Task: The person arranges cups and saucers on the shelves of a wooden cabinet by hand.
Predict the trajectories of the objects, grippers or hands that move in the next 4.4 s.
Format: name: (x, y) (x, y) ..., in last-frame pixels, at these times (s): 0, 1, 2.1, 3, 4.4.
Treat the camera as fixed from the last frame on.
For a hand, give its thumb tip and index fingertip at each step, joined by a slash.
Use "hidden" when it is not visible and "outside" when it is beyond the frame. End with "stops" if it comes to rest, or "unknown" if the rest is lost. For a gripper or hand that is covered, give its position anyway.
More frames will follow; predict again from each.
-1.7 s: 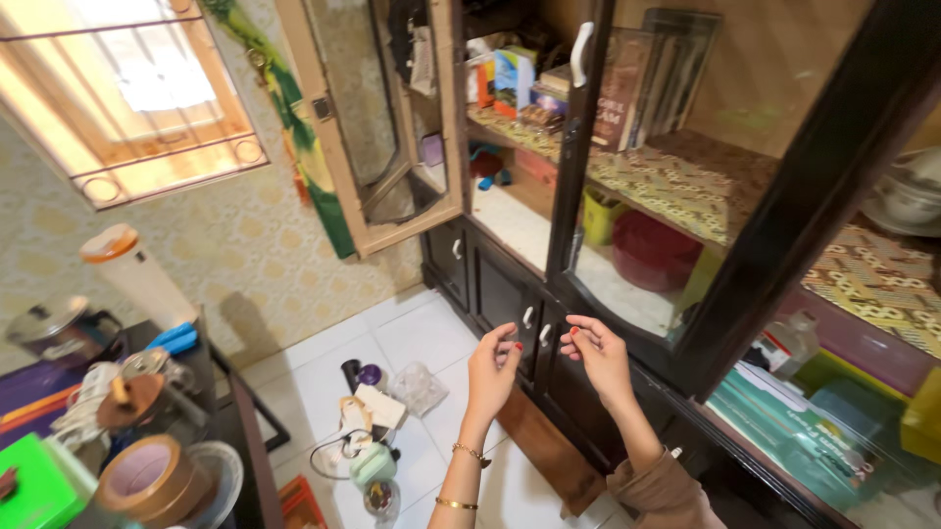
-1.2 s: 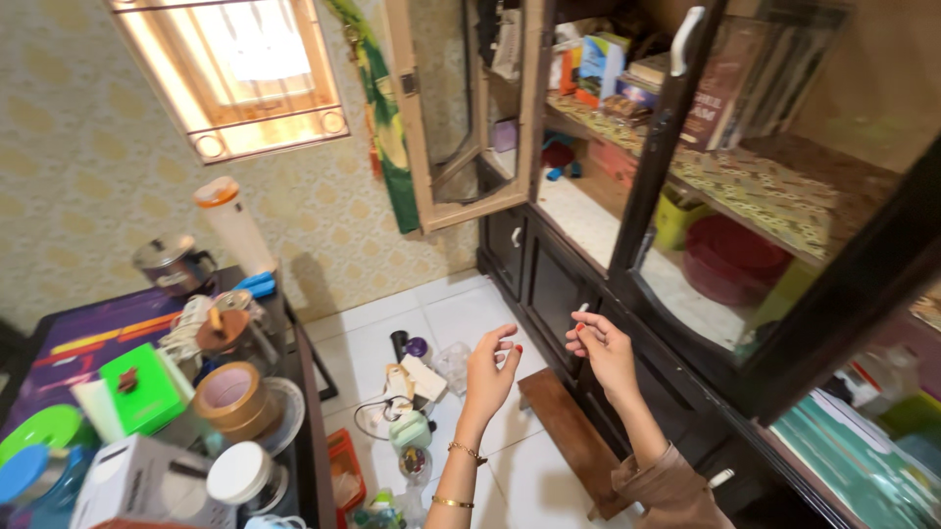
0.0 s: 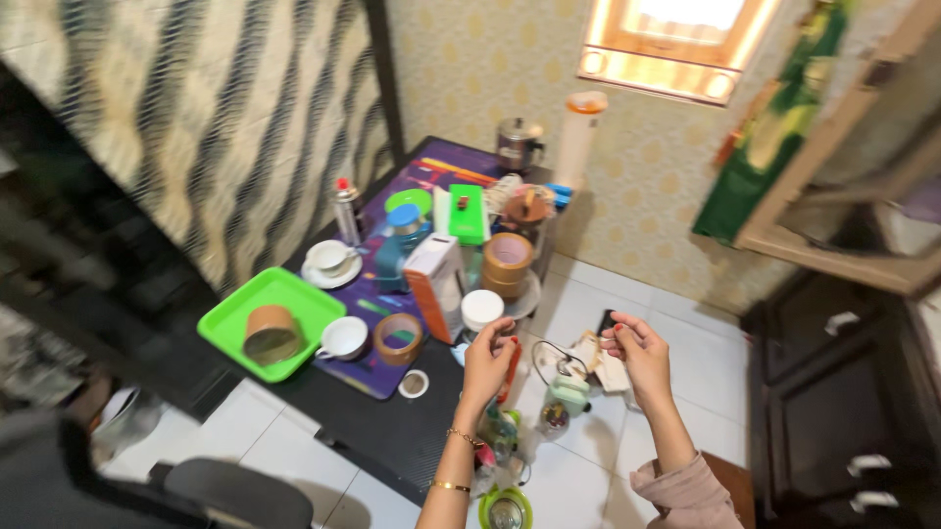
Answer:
plain white teacup: (344, 338) (344, 338) (344, 338) (349, 338) (342, 358)
white teacup with patterned rim: (328, 257) (328, 257) (328, 257) (328, 257) (363, 279)
white saucer with patterned rim: (331, 269) (331, 269) (331, 269) (331, 269) (366, 289)
left hand: (513, 340)/(510, 320) (454, 362)/(445, 348) (355, 362)/(348, 351) (361, 373)/(357, 366) (350, 378)/(346, 378)
right hand: (620, 327)/(612, 316) (541, 303)/(532, 296) (435, 314)/(428, 309) (375, 293)/(374, 298) (391, 309)/(388, 306)

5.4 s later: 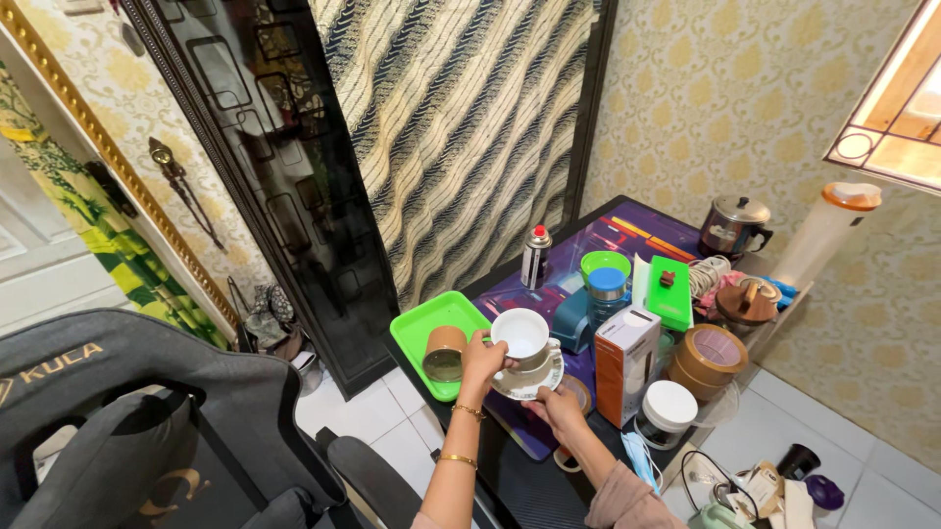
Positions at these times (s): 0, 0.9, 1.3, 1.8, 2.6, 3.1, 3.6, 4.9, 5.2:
plain white teacup: (519, 335) (528, 355) (529, 367) (526, 377) (502, 443) (501, 463) hidden hidden hidden
white teacup with patterned rim: (531, 363) (540, 382) (542, 393) (541, 404) (566, 401) (531, 422) (507, 434) (512, 438) (510, 442)
white saucer with patterned rim: (528, 376) (537, 391) (539, 402) (541, 413) (566, 412) (530, 435) (508, 446) stops
left hand: (504, 345)/(495, 332) (513, 365)/(504, 349) (511, 378)/(504, 362) (508, 388)/(503, 371) (490, 450)/(481, 438) (482, 442)/(492, 443) (480, 448)/(478, 438) (470, 452)/(482, 447) (512, 474)/(493, 443)
right hand: (537, 388)/(532, 383) (552, 401)/(548, 398) (555, 413)/(551, 407) (558, 427)/(554, 419) (587, 436)/(583, 426) (551, 451)/(545, 444) (529, 461)/(523, 452) (542, 453)/(541, 437) (535, 462)/(534, 442)

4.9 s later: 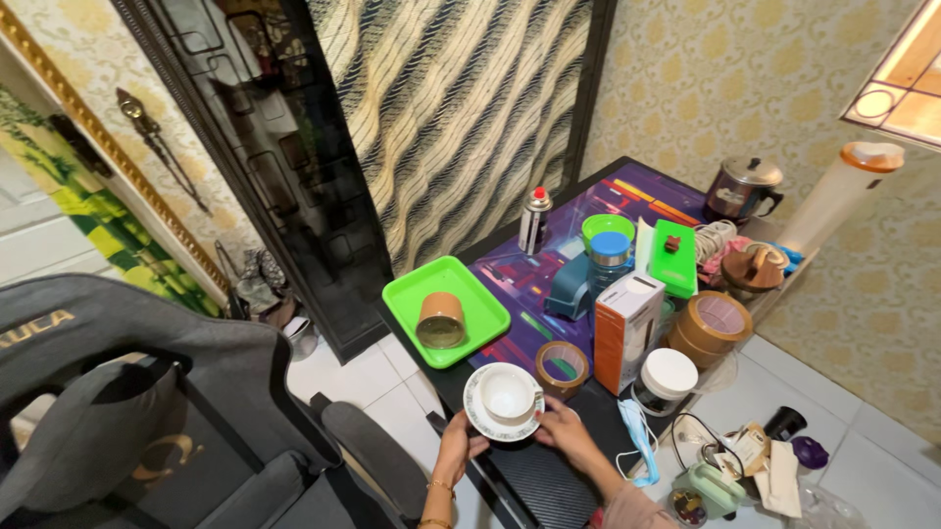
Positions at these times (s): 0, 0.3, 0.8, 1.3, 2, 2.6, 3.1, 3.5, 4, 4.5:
white teacup with patterned rim: (506, 395) (504, 400) (501, 407) (540, 375) (781, 380) outside outside outside outside hidden
white saucer with patterned rim: (504, 407) (501, 410) (499, 419) (538, 389) (771, 402) outside outside outside outside hidden
left hand: (465, 408)/(477, 405) (505, 429)/(488, 401) (520, 440)/(499, 413) (553, 420)/(533, 382) (772, 456)/(770, 407) outside outside outside outside unknown
right hand: (535, 410)/(534, 395) (528, 418)/(527, 400) (531, 425)/(527, 408) (576, 404)/(574, 390) (856, 456)/(824, 435) outside outside unknown

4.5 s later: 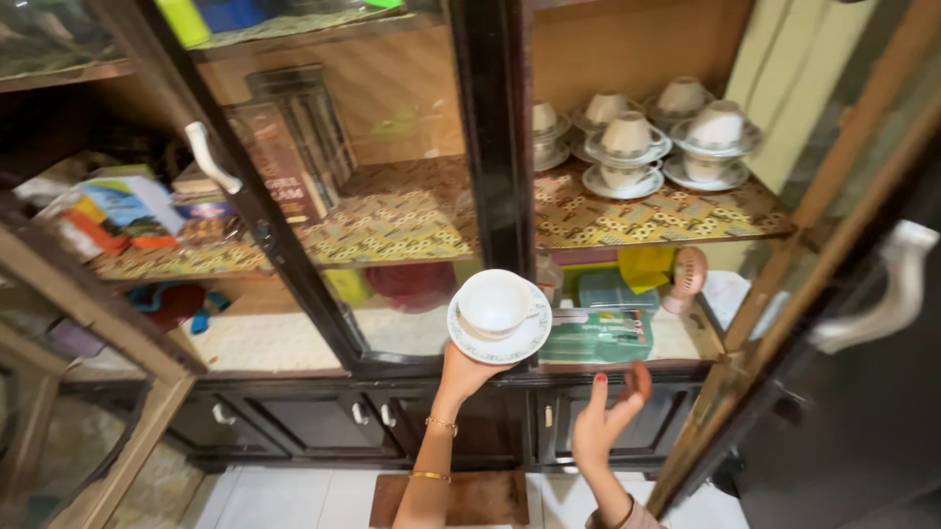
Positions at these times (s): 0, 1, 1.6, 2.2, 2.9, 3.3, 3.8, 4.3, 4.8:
white teacup with patterned rim: (494, 304) (618, 195) (601, 193) (572, 168) (562, 163) stops
white saucer with patterned rim: (498, 322) (619, 219) (602, 214) (574, 190) (566, 185) (566, 182) (567, 182) (564, 186) (558, 184)
dark-framed glass cabinet door with white handle: (831, 279) (898, 195) stops
left hand: (517, 361)/(497, 327) (639, 250)/(627, 224) (623, 241)/(577, 209) (586, 221)/(532, 206) (577, 210)/(535, 199) (578, 209)/(538, 202) (578, 209)/(541, 196) (584, 207)/(530, 192) (578, 203)/(535, 189)
right hand: (600, 377)/(631, 363) (682, 220)/(666, 219) (654, 210)/(643, 219) (617, 183)/(609, 198) (627, 188)/(626, 179) (668, 205)/(695, 188) (675, 198)/(696, 186) (605, 169)/(599, 153) (593, 162)/(590, 154)

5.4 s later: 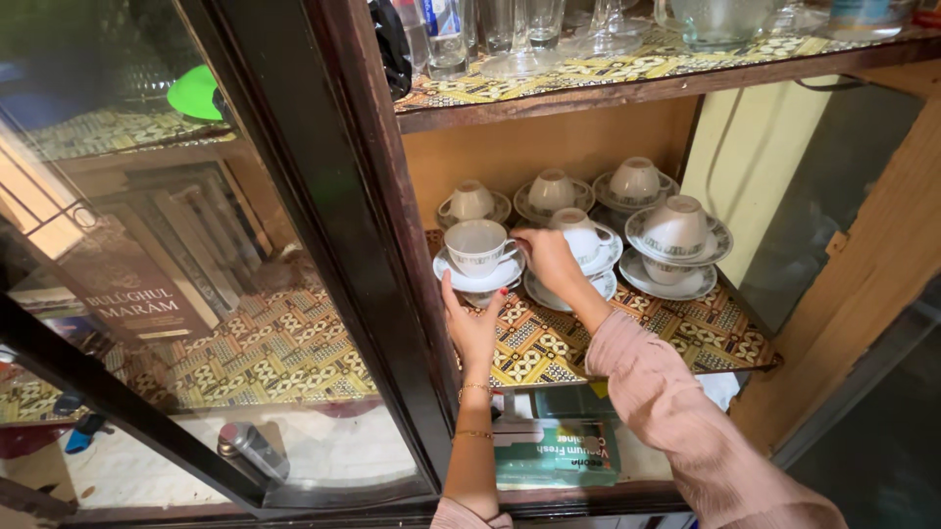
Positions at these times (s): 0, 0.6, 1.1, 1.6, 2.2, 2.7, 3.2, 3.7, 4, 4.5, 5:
left hand: (503, 293)/(444, 271) (502, 296)/(454, 282) (500, 295)/(453, 280) (504, 294)/(456, 279) (507, 294)/(459, 281) (504, 292)/(451, 278) (506, 295)/(453, 283) (502, 303)/(451, 290) (499, 300)/(443, 281) (498, 301)/(442, 288) (501, 296)/(438, 288)
right hand: (517, 242)/(513, 233) (506, 242)/(504, 250) (517, 265)/(510, 256) (516, 266)/(512, 264) (518, 266)/(521, 265) (506, 258)/(513, 250) (508, 262)/(512, 247) (511, 266)/(515, 253) (512, 260)/(513, 247) (513, 233)/(509, 230) (537, 328)/(529, 326)

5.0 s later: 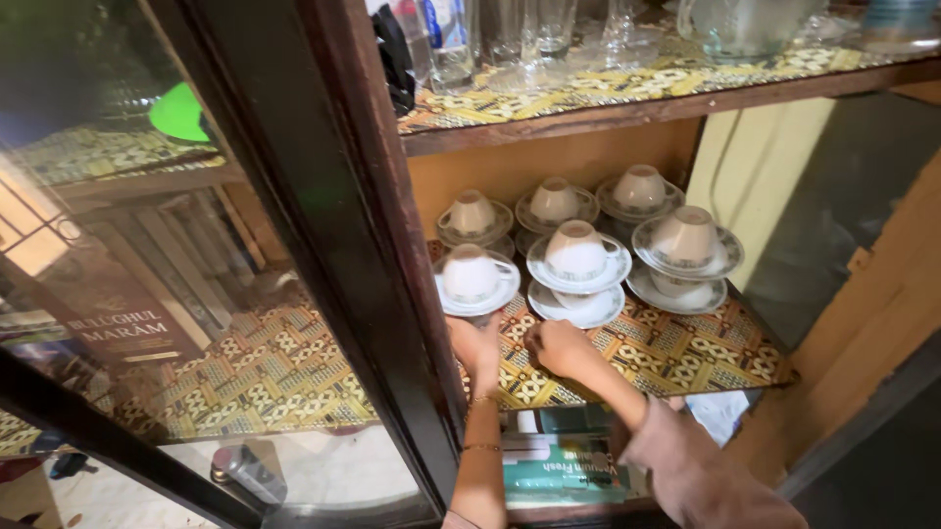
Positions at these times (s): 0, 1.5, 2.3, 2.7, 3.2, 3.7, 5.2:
white teacup with patterned rim: (469, 272) (438, 270) (438, 270) (442, 267) stops
white saucer with patterned rim: (475, 288) (449, 279) stops
left hand: (501, 310)/(437, 303) (449, 303)/(431, 302) stops
right hand: (539, 343)/(531, 341) (476, 254)/(486, 254) (483, 262)/(492, 258) (487, 256)/(486, 257) (487, 256)/(493, 250) (490, 256)/(493, 256) (479, 252)/(487, 248)

